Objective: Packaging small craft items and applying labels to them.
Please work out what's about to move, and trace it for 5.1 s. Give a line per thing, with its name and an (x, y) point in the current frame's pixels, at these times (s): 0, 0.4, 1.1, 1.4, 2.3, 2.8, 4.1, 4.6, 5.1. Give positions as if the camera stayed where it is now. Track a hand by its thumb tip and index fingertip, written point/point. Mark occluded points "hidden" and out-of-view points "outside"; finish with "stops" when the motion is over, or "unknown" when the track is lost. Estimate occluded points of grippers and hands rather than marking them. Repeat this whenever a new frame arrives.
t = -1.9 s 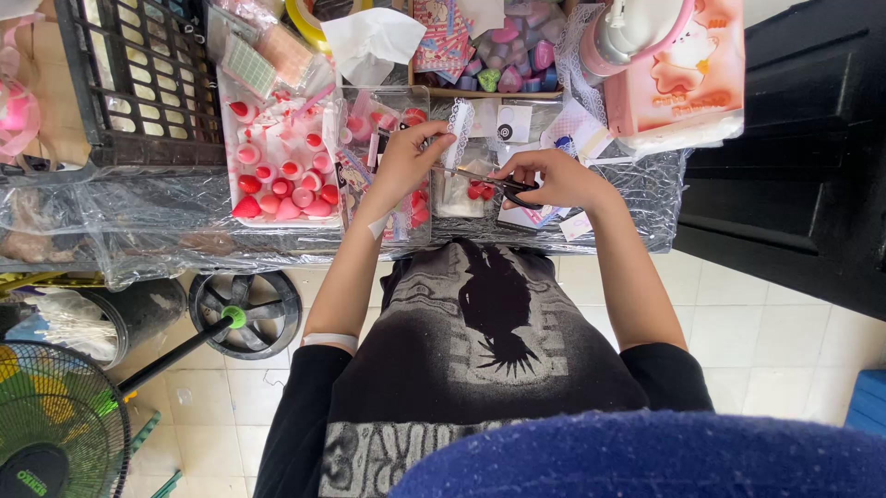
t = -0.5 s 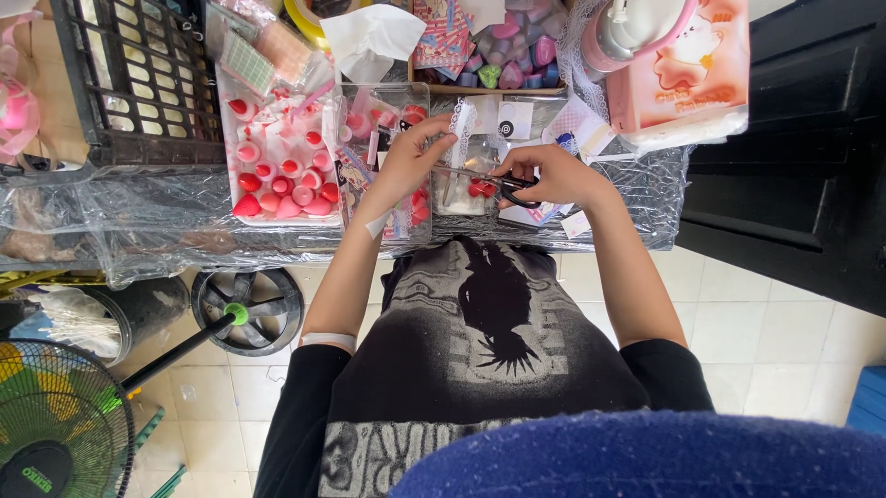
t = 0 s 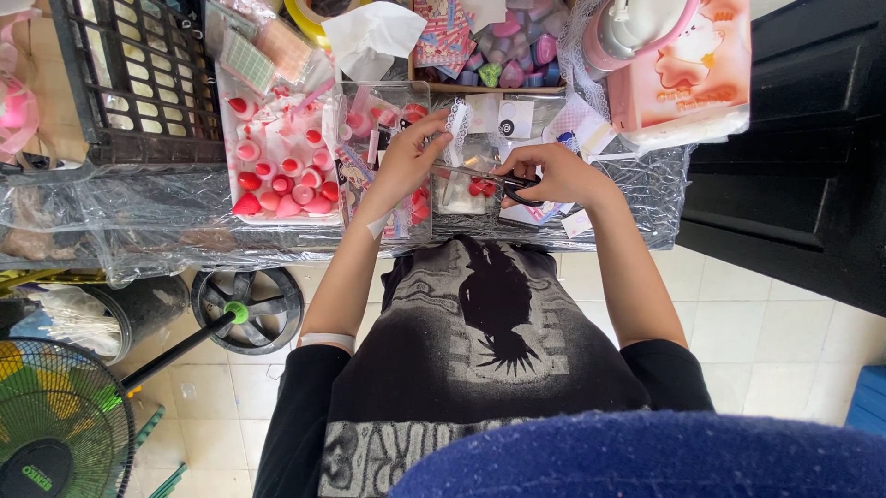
black-handled scissors: (504, 183) (506, 187) (501, 194) (512, 192) (609, 204) stops
white lace strip: (457, 131) (460, 141) (448, 146) (444, 152) (434, 164) (438, 168) (434, 157) (421, 165) (435, 165)
thin roll of double-sided tape: hidden hidden hidden hidden (434, 200) (444, 204) (445, 196) (452, 198) (458, 213)
clear bag with small red items: (468, 188) (468, 188) (468, 188) (468, 188) (468, 188) (468, 188) (468, 188) (479, 170) (477, 177)
left hand: (447, 139)/(449, 128) (453, 146)/(454, 151) (442, 147)/(450, 152) (440, 151)/(440, 151) (427, 171)/(427, 170) (433, 174)/(433, 177) (428, 160)/(431, 163) (425, 183)/(422, 177) (441, 192)/(431, 167)
right hand: (506, 206)/(499, 178) (519, 202)/(503, 186) (508, 217)/(491, 193) (515, 221)/(508, 187) (554, 193)/(553, 182) (441, 202)/(442, 195) (446, 213)/(439, 181) (439, 223)/(437, 194) (471, 187)/(474, 173)

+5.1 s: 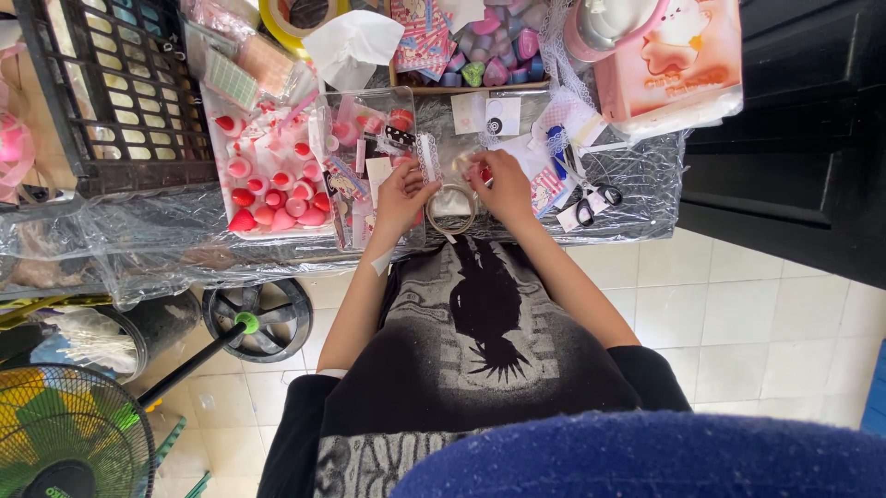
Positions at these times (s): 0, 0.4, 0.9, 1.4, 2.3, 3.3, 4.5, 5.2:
white lace strip: (429, 158) (431, 158) (430, 158) (443, 146) (482, 169) (475, 171) (476, 178) (479, 187)
clear bag with small red items: (469, 169) (470, 166) (469, 165) (489, 171) stops
left hand: (437, 185)/(425, 161) (438, 184)/(427, 163) (430, 176)/(425, 171) (435, 163)/(439, 156) (486, 197)/(464, 157) (483, 191)/(467, 157) (467, 195)/(457, 180) (465, 207)/(455, 194)
right hand: (467, 178)/(469, 164) (473, 179)/(476, 166) (490, 167)/(497, 148) (499, 170)/(519, 153) (487, 157)/(499, 148) (487, 151)/(491, 151) (475, 186)/(472, 183) (497, 170)/(492, 171)

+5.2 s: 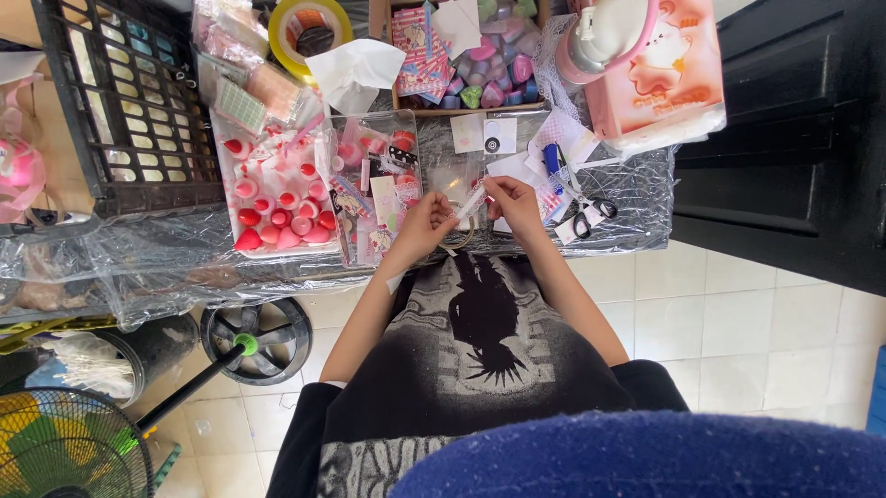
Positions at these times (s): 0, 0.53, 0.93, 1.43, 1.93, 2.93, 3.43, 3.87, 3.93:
white lace strip: (471, 202) (464, 178) (457, 177) (461, 181) (461, 182) (461, 181) (466, 180) (481, 189) (481, 191)
left hand: (458, 221)/(447, 210) (465, 201)/(462, 195) (457, 200)/(456, 201) (462, 201)/(460, 199) (462, 202)/(459, 203) (461, 206)/(459, 204) (461, 205)/(461, 201) (470, 209)/(473, 211) (470, 210)/(473, 213)
right hand: (487, 185)/(482, 186) (486, 189)/(487, 183) (499, 175)/(506, 152) (490, 172)/(475, 149) (499, 153)/(486, 123) (508, 132)/(511, 130) (494, 152)/(488, 157) (494, 171)/(493, 169) (495, 172)/(493, 170)

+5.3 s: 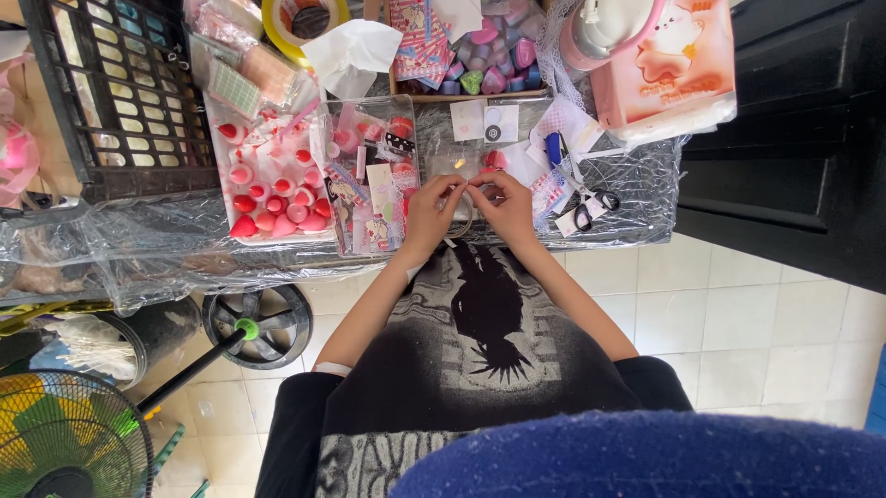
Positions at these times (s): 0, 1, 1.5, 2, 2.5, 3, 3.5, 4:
white lace strip: (465, 190) (467, 189) (465, 190) (468, 192) (469, 188) (466, 180) (455, 177) (443, 167)
white tape backing strip: hidden hidden hidden hidden hidden hidden (498, 175) (561, 175)
left hand: (463, 188)/(461, 181) (460, 193)/(461, 184) (460, 188)/(461, 184) (464, 191)/(461, 186) (464, 190)/(462, 183) (454, 185)/(456, 180) (431, 178)/(435, 174) (419, 170)/(425, 171)
right hand: (470, 189)/(473, 182) (475, 189)/(472, 183) (471, 188)/(470, 183) (472, 188)/(473, 185) (474, 185)/(473, 183) (487, 178)/(480, 176) (522, 175)/(517, 176) (584, 163)/(585, 163)

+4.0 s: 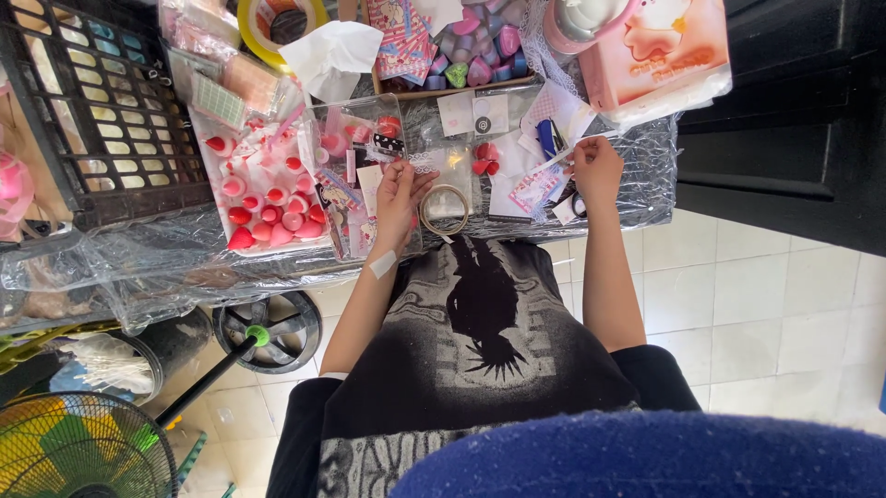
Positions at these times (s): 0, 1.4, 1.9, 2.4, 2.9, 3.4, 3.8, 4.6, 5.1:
white lace strip: (432, 162) (468, 172) (462, 176) (451, 180) (448, 179) (448, 177) (478, 143) stops
white tape backing strip: (552, 162) (544, 189) stops
left hand: (408, 167)/(414, 167) (433, 170)/(437, 171) (431, 171)/(437, 172) (420, 167)/(422, 163) (434, 190)/(425, 161) (438, 186)/(432, 160) (462, 136)/(458, 115) (462, 127)/(466, 124) (469, 137)/(466, 127)
right hand: (577, 147)/(578, 147) (500, 166)/(491, 167) (489, 175)/(486, 176) (475, 183)/(474, 184) (471, 193)/(474, 192) (504, 161)/(508, 156) (497, 129)/(498, 126) (506, 133)/(505, 128) (501, 139)/(501, 133)

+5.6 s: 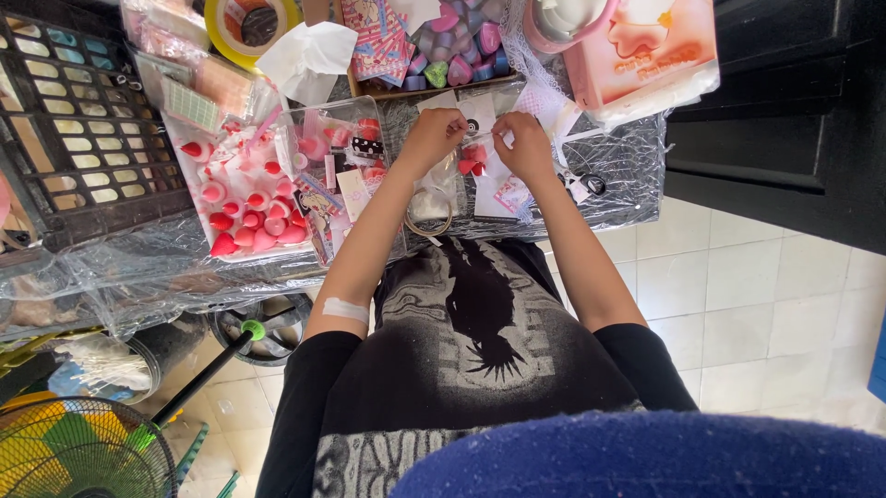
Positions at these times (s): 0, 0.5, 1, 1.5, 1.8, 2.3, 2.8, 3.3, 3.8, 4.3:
white lace strip: (479, 138) (477, 138) (476, 139) (473, 145) (474, 145) (482, 140) (480, 140) (477, 139) (463, 145) (472, 157)
left hand: (464, 131)/(465, 127) (462, 141)/(460, 136) (469, 140)/(469, 128) (464, 145)/(467, 140) (464, 150)/(468, 140) (462, 141)/(465, 136) (463, 142)/(464, 137) (462, 141)/(461, 134) (460, 163)/(450, 162) (457, 164)/(455, 159)
right hand: (496, 135)/(498, 130) (487, 136)/(493, 134) (489, 146)/(488, 141) (483, 152)/(484, 144) (486, 148)/(487, 140) (483, 151)/(488, 132) (455, 205)/(456, 198) (502, 172)/(509, 169) (522, 150)/(529, 146) (515, 166)/(500, 148)

